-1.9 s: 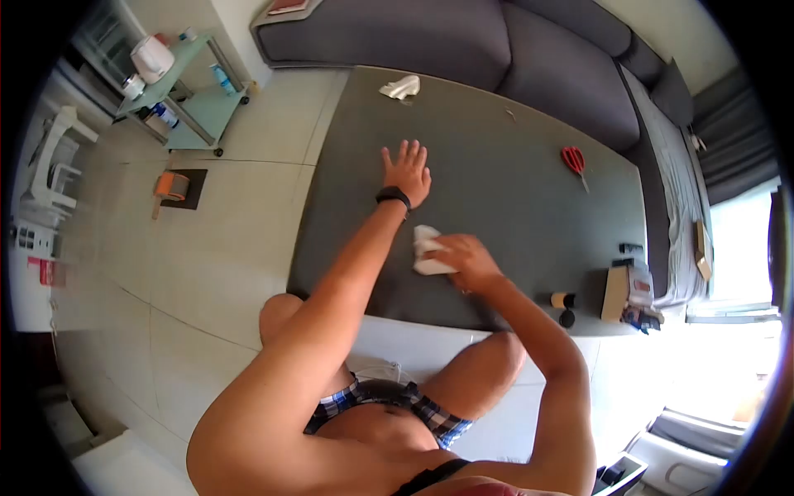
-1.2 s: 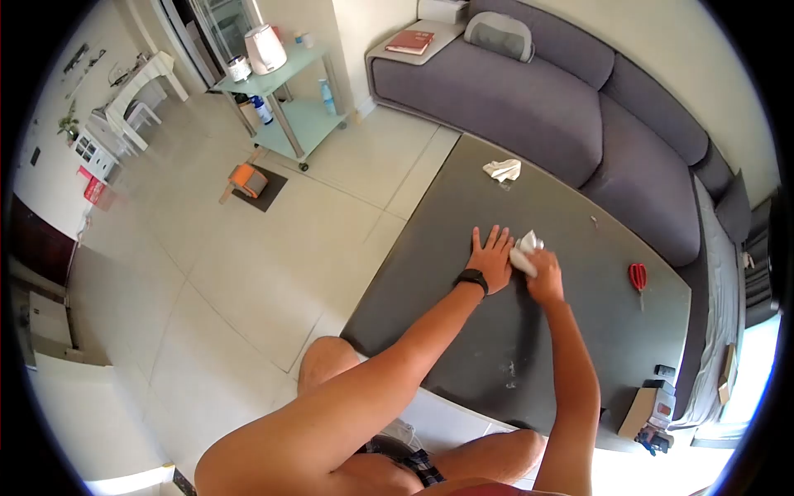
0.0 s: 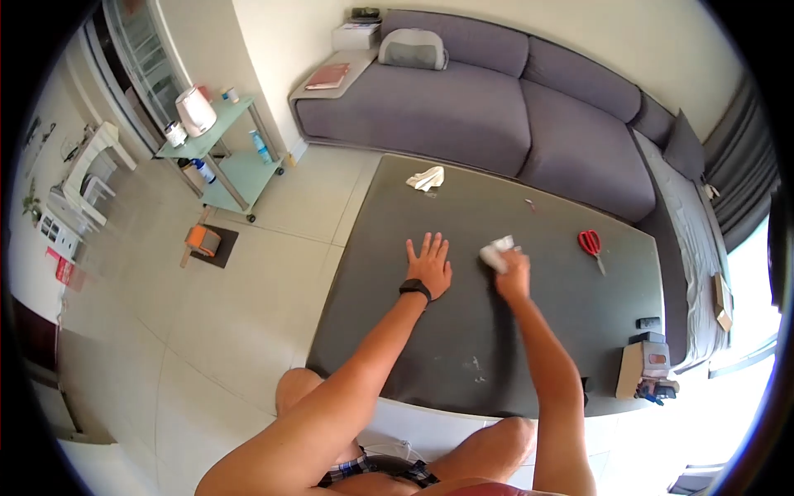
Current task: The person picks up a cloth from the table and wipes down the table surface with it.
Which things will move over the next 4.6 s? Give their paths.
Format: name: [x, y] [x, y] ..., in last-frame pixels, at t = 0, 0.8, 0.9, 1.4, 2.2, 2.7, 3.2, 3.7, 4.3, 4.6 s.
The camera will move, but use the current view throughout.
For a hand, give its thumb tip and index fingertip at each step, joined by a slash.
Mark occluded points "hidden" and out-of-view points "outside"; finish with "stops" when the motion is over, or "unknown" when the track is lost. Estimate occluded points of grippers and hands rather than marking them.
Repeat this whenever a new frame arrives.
white cloth: [498, 254] [518, 242] [512, 237] [447, 342] [463, 287] [513, 271] [466, 274] [514, 277] [459, 291] [486, 312]
right hand: [504, 269]/[500, 258] [521, 258]/[520, 243] [515, 252]/[512, 239] [461, 356]/[446, 349] [466, 304]/[464, 289] [516, 287]/[514, 279] [465, 296]/[463, 291] [517, 290]/[515, 284] [456, 314]/[454, 309] [497, 334]/[486, 320]

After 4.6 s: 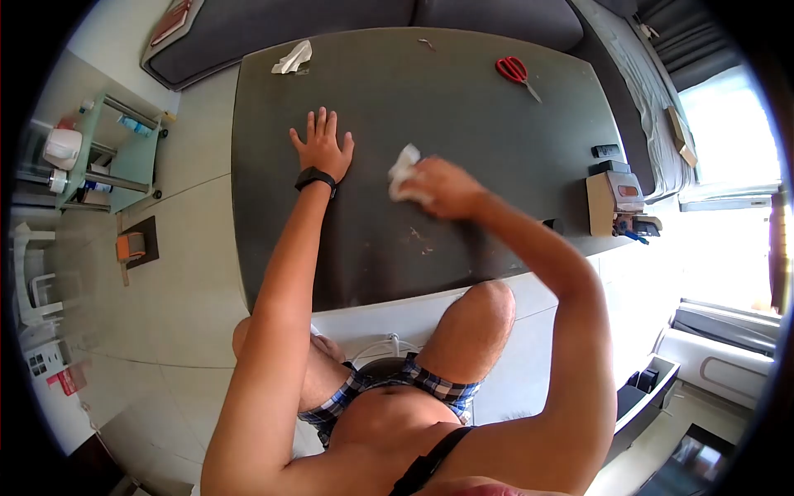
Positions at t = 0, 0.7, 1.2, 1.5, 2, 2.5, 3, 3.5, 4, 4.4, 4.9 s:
white cloth: [404, 175] [380, 89] [390, 202] [452, 99] [396, 165] [454, 108] [363, 140] [394, 136] [365, 135] [392, 209] [418, 88]
right hand: [427, 196]/[408, 185] [385, 107]/[374, 94] [411, 222]/[393, 217] [448, 105]/[444, 99] [400, 186]/[392, 174] [458, 127]/[453, 114] [368, 161]/[358, 151] [412, 159]/[393, 152] [368, 148]/[358, 136] [422, 230]/[391, 221] [424, 102]/[415, 87]

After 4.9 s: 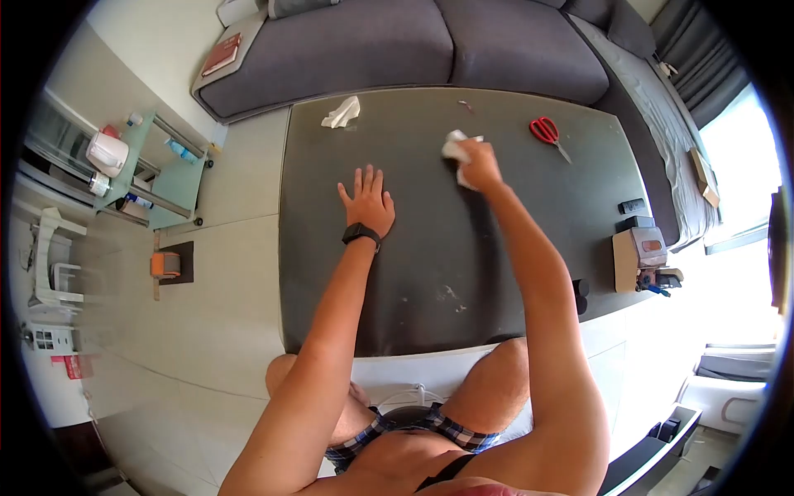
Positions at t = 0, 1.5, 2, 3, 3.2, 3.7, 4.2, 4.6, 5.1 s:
white cloth: [459, 151] [404, 281] [467, 149] [502, 147] [485, 168] [459, 229] [512, 170] [454, 278] [523, 164]
right hand: [464, 165]/[456, 150] [425, 296]/[410, 297] [460, 155]/[457, 146] [500, 155]/[501, 145] [477, 184]/[478, 171] [479, 256]/[457, 242] [499, 187]/[502, 170] [473, 299]/[450, 263] [517, 165]/[537, 169]

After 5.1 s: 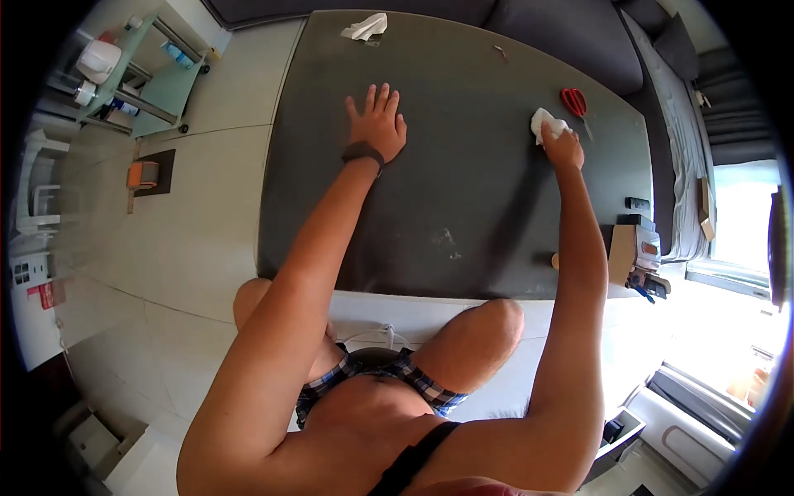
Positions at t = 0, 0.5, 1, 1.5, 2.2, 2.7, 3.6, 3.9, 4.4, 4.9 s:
white cloth: [547, 126] [423, 217] [522, 104] [411, 228] [457, 124] [442, 190] [412, 231] [534, 135] [476, 169] [523, 132]
right hand: [542, 125]/[559, 136] [435, 242]/[451, 222] [520, 114]/[540, 88] [439, 242]/[403, 236] [465, 148]/[453, 118] [458, 198]/[453, 190] [443, 230]/[420, 218] [548, 147]/[539, 128] [486, 187]/[481, 174] [535, 148]/[530, 135]

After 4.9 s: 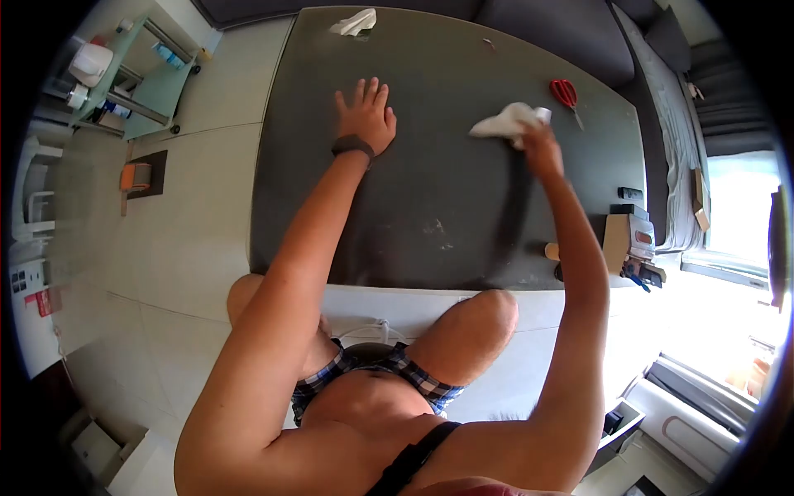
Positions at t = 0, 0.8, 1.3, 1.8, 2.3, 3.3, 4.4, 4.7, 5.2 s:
white cloth: [512, 123] [401, 234] [529, 104] [415, 231] [533, 117] [476, 79] [430, 109] [401, 229] [483, 85]
right hand: [525, 139]/[520, 126] [431, 240]/[408, 242] [537, 120]/[536, 108] [433, 252]/[419, 242] [538, 134]/[541, 126] [487, 97]/[478, 81] [445, 141]/[431, 127] [431, 230]/[408, 228] [492, 109]/[487, 90]

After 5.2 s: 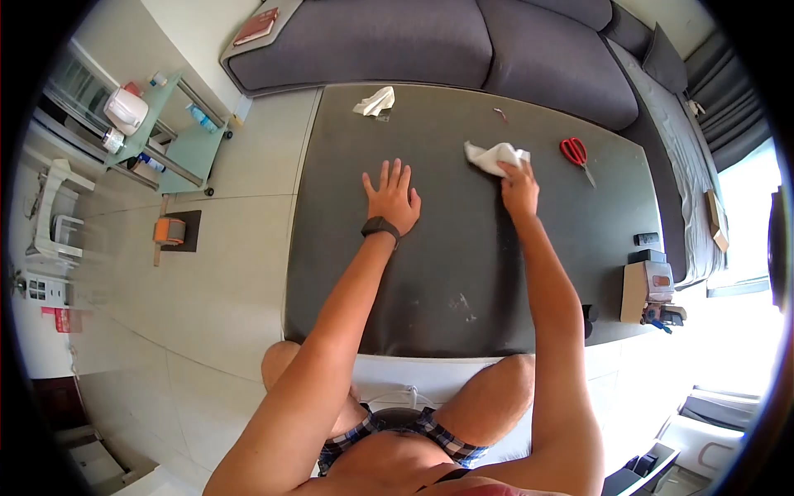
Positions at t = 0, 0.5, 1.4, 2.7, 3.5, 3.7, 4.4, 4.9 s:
white cloth: [496, 157] [410, 292] [416, 307] [551, 185] [451, 279] [525, 180] [476, 266] [528, 206]
right hand: [506, 180]/[501, 163] [441, 299]/[417, 296] [451, 309]/[429, 308] [564, 203]/[555, 187] [483, 305]/[463, 305] [537, 210]/[527, 197] [486, 297]/[490, 249] [521, 238]/[538, 220]

